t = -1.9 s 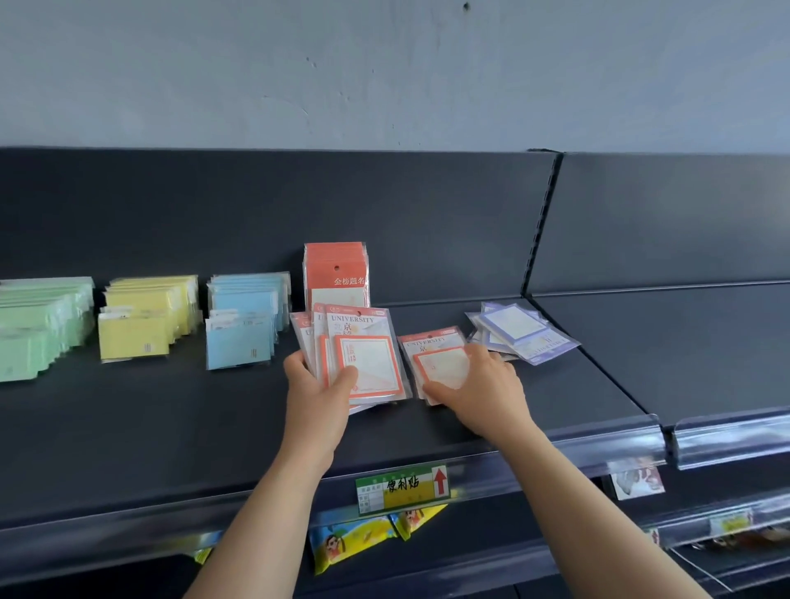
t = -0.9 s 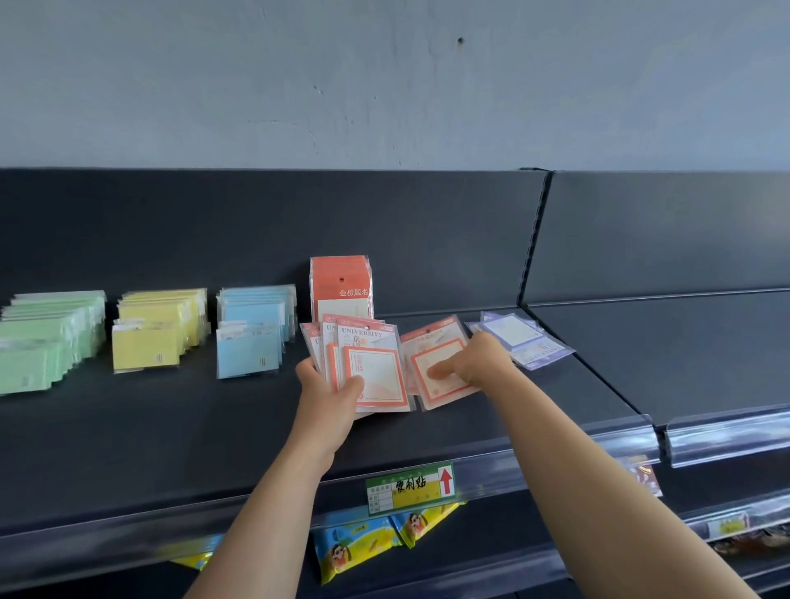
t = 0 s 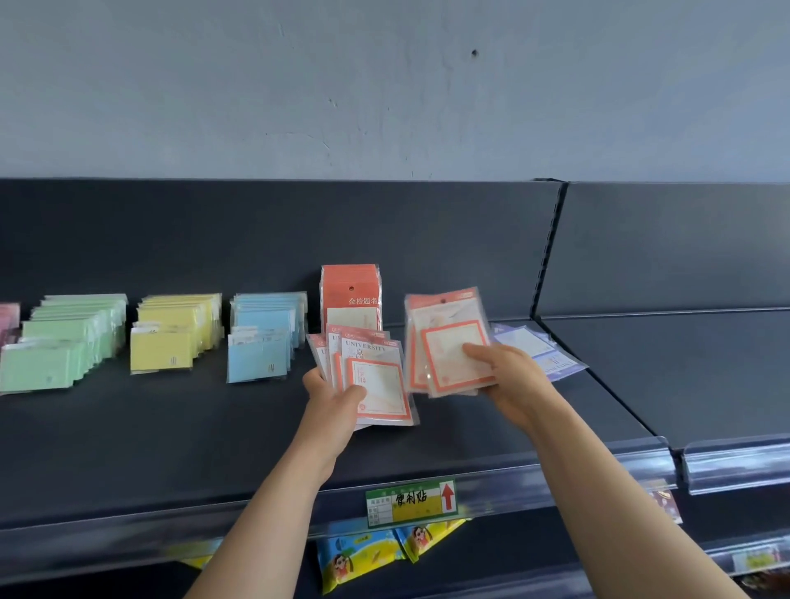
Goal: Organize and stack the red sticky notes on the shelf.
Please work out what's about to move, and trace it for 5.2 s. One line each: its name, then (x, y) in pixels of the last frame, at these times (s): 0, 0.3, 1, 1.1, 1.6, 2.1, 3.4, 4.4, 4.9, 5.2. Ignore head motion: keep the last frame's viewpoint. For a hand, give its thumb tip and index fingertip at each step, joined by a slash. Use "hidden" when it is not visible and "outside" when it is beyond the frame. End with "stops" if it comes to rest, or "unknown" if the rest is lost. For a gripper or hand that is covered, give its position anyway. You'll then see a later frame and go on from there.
red University sticky note packs: (369, 379) (401, 375) (427, 359) (425, 358) (438, 311) (425, 313) (425, 315) (428, 317) (425, 305) (425, 305)
left hand: (358, 385)/(340, 366) (402, 380)/(368, 356) (423, 373)/(391, 328) (419, 381)/(395, 336) (429, 329)/(411, 295) (419, 326)/(400, 296) (425, 320)/(391, 299) (430, 338)/(391, 308) (428, 331)/(412, 304) (428, 328)/(392, 299)
right hand: (462, 351)/(455, 350) (421, 376)/(410, 367) (445, 382)/(438, 345) (446, 386)/(438, 349) (458, 328)/(451, 303) (441, 332)/(436, 301) (439, 314)/(437, 300) (455, 327)/(451, 327) (445, 322)/(437, 300) (445, 311)/(446, 304)

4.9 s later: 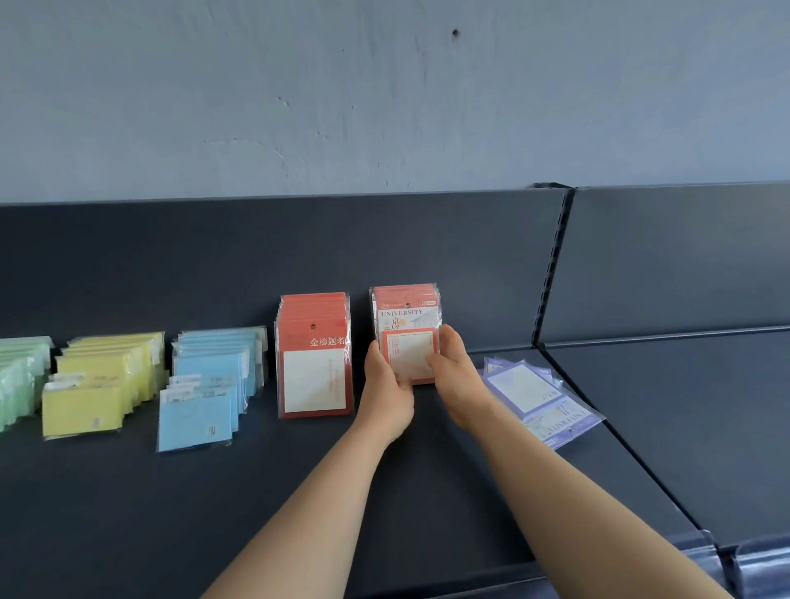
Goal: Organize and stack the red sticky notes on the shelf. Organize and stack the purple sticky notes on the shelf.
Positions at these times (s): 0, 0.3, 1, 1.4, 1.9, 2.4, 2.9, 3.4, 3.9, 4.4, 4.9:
purple sticky note packs: (538, 399) (538, 399) (538, 399) (525, 398) (521, 413) (517, 438) (443, 423) (498, 408) (465, 426) (473, 433) (475, 403)
left hand: (407, 373)/(389, 338) (407, 370)/(364, 334) (417, 373)/(391, 331) (499, 402)/(476, 377) (501, 413)/(485, 420) (506, 424)/(495, 410) (429, 414)/(421, 414) (511, 415)/(475, 387) (466, 430)/(466, 408) (474, 438)/(470, 412) (467, 377)/(471, 378)
right hand: (428, 360)/(420, 332) (429, 347)/(431, 336) (463, 352)/(480, 319) (544, 425)/(554, 391) (563, 437)/(553, 389) (566, 384)/(553, 360) (549, 430)/(598, 427) (536, 409)/(535, 415) (535, 425)/(563, 416) (534, 405)/(575, 408) (567, 394)/(551, 362)

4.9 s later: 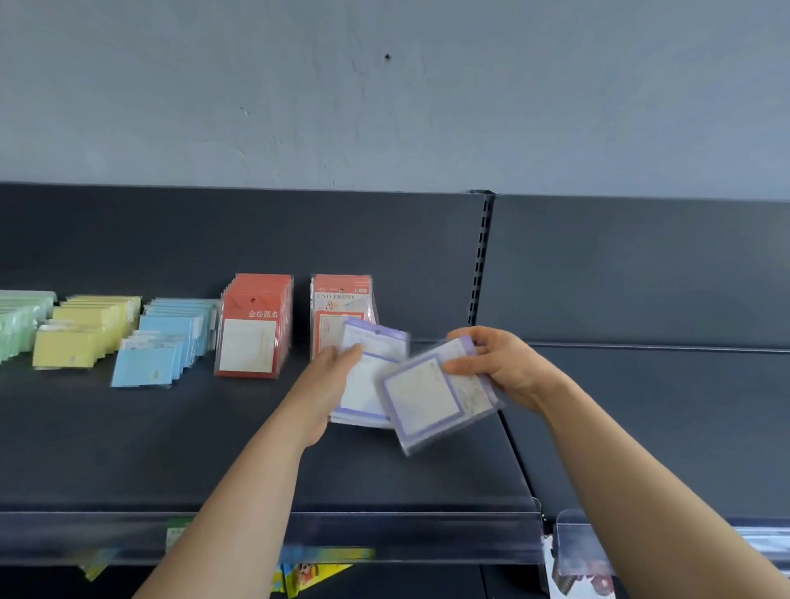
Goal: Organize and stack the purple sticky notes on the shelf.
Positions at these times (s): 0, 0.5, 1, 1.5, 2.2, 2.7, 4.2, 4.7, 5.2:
red University sticky note packs: (342, 314) (342, 314) (342, 314) (342, 314) (342, 314) (342, 314) (343, 319) (350, 306) (356, 322)
purple sticky note packs: (369, 373) (351, 387) (351, 377) (427, 363) (436, 343) (442, 326) stops
left hand: (360, 348)/(368, 351) (347, 376)/(342, 364) (337, 369)/(330, 357) (414, 368)/(392, 325) (418, 357)/(413, 330) (427, 347)/(417, 322) (342, 325)/(314, 315) (342, 314)/(325, 293) (348, 337)/(334, 320)
right hand: (445, 371)/(446, 346) (407, 407)/(446, 392) (446, 361)/(435, 361) (435, 376)/(437, 344) (454, 366)/(448, 346) (458, 360)/(452, 329) (359, 324)/(374, 308) (366, 321)/(372, 301) (371, 339)/(372, 319)

